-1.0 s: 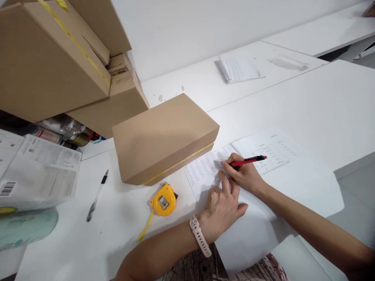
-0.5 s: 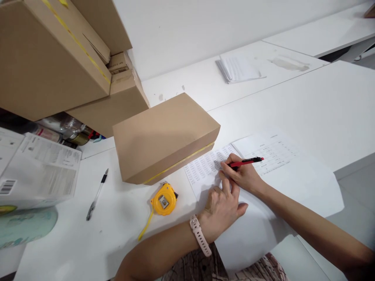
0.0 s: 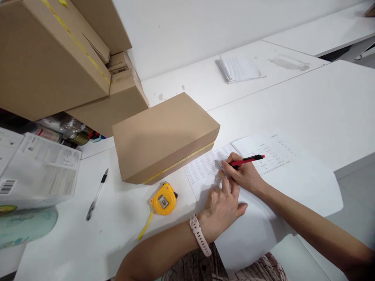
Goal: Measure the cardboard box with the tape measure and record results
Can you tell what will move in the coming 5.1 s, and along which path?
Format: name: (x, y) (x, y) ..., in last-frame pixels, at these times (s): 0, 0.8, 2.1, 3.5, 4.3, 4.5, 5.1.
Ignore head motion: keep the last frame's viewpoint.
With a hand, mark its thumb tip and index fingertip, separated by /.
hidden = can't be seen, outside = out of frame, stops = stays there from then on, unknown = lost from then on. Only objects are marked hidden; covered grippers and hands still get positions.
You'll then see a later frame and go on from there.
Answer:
yellow tape measure: (164, 201) (164, 201) (164, 201) (190, 220) (76, 173) (82, 169) (98, 160)
red and black pen: (245, 161) (245, 160) (247, 158) (277, 190) stops
left hand: (246, 203)/(230, 179) (245, 203)/(230, 178) (246, 203)/(230, 177) (204, 243)/(187, 202) (44, 175)/(60, 164) (53, 172)/(71, 166) (69, 160)/(92, 158)
right hand: (221, 161)/(228, 169) (222, 161)/(229, 169) (224, 158)/(232, 165) (206, 215)/(192, 203) (217, 90)/(220, 101) (200, 98)/(204, 108) (188, 109)/(194, 117)

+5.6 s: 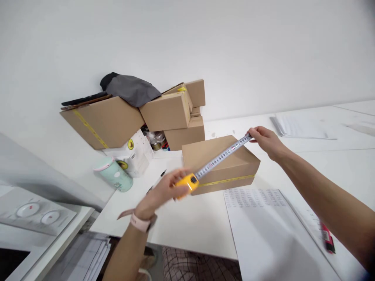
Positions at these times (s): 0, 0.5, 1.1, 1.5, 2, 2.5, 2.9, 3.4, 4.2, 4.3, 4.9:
yellow tape measure: (187, 185) (247, 199) (231, 211) (191, 192) (201, 180) (253, 235) (258, 238) (256, 255) (262, 255) stops
red and black pen: (326, 235) (326, 235) (326, 235) (326, 235) (326, 235) (326, 235) (326, 235) (326, 235) (326, 235) (326, 235) (315, 224)
small cardboard box with yellow tape: (219, 164) (219, 164) (219, 164) (221, 163) (230, 156) (227, 157) (227, 157) (221, 166) (216, 156) stops
left hand: (192, 187)/(193, 171) (253, 188)/(247, 189) (246, 221)/(226, 194) (198, 190)/(190, 180) (215, 182)/(200, 167) (274, 251)/(252, 221) (282, 266)/(251, 214) outside/(255, 233) outside/(246, 221) outside/(240, 218) (274, 279)/(249, 223)
right hand: (246, 130)/(247, 136) (210, 136)/(213, 141) (233, 122)/(230, 126) (254, 154)/(250, 146) (246, 130)/(242, 136) (247, 135)/(230, 131) (246, 134)/(229, 133) (240, 147)/(241, 143) (277, 189)/(269, 179) (265, 212)/(255, 201) (308, 209)/(299, 205)

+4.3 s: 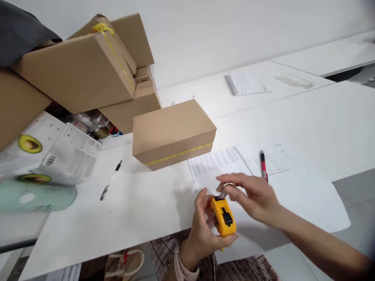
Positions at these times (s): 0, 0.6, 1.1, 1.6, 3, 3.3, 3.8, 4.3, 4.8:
yellow tape measure: (224, 217) (223, 212) (224, 205) (168, 121) (160, 125) stops
red and black pen: (264, 166) (258, 171) (254, 158) (255, 154) (245, 153) (245, 152) (244, 150) stops
left hand: (236, 238)/(205, 190) (234, 232)/(213, 191) (232, 215)/(223, 184) (181, 130)/(165, 102) (227, 186)/(227, 172) stops
right hand: (226, 186)/(216, 179) (254, 160)/(248, 158) (236, 150)/(235, 158) (233, 152)/(236, 160) (227, 160)/(235, 165) (227, 159)/(235, 165) stops

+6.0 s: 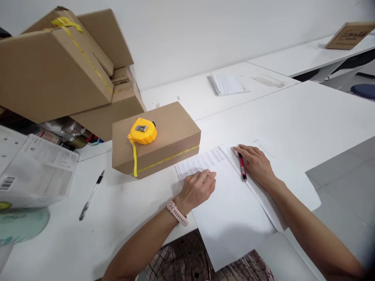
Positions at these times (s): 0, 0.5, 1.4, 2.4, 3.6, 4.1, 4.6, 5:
yellow tape measure: (143, 131) (145, 131) (156, 212) (97, 151) (108, 163) (184, 206) (185, 169) (188, 171)
left hand: (212, 180)/(214, 176) (157, 134)/(143, 121) (156, 229)/(150, 192) (87, 148)/(94, 145) (103, 175)/(91, 155) (190, 235)/(185, 196) (166, 176)/(179, 166) (172, 176)/(182, 167)
right hand: (249, 158)/(235, 149) (247, 157)/(234, 150) (218, 183)/(215, 180) (180, 113)/(184, 118) (181, 115)/(186, 122) (168, 103)/(171, 110) (140, 105)/(151, 119) (140, 109)/(153, 121)

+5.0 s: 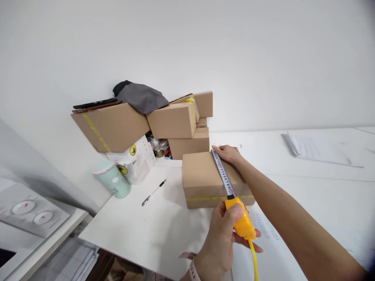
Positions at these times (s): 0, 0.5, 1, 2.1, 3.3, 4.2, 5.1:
yellow tape measure: (241, 219) (243, 218) (186, 218) (255, 251) outside outside outside
red and black pen: (323, 268) (323, 268) (323, 268) (323, 268) (323, 268) (323, 268) (340, 271)
small cardboard box with yellow tape: (213, 180) (213, 180) (213, 180) (237, 173) (232, 177) (229, 182) (229, 182)
left hand: (240, 205)/(242, 207) (244, 204)/(245, 205) (197, 218)/(181, 201) (277, 267)/(255, 232) outside/(248, 255) outside outside/(242, 247)
right hand: (213, 146)/(217, 156) (213, 149)/(216, 156) (267, 153)/(259, 159) (263, 152)/(251, 143) (247, 156)/(248, 150) (342, 209)/(336, 188) (333, 256)/(318, 247)

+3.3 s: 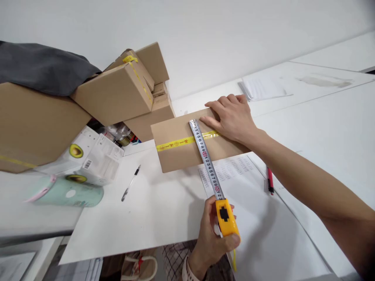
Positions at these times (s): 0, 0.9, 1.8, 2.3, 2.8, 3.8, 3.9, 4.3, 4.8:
yellow tape measure: (227, 220) (238, 233) (232, 220) (177, 140) (172, 141) stops
red and black pen: (270, 179) (270, 179) (280, 177) (301, 183) (280, 171) (289, 160) (294, 159) (277, 163) (274, 164)
left hand: (241, 242)/(222, 199) (249, 261)/(236, 211) (237, 236)/(217, 197) (184, 142)/(171, 130) (266, 208)/(254, 183) (263, 204)/(253, 184) stops
right hand: (204, 114)/(205, 107) (284, 136)/(280, 117) (277, 171)/(268, 168) (290, 169)/(281, 170) (249, 167)/(256, 170) (257, 160)/(267, 166) (261, 157)/(271, 164) (249, 163)/(259, 170) (248, 164)/(258, 171)

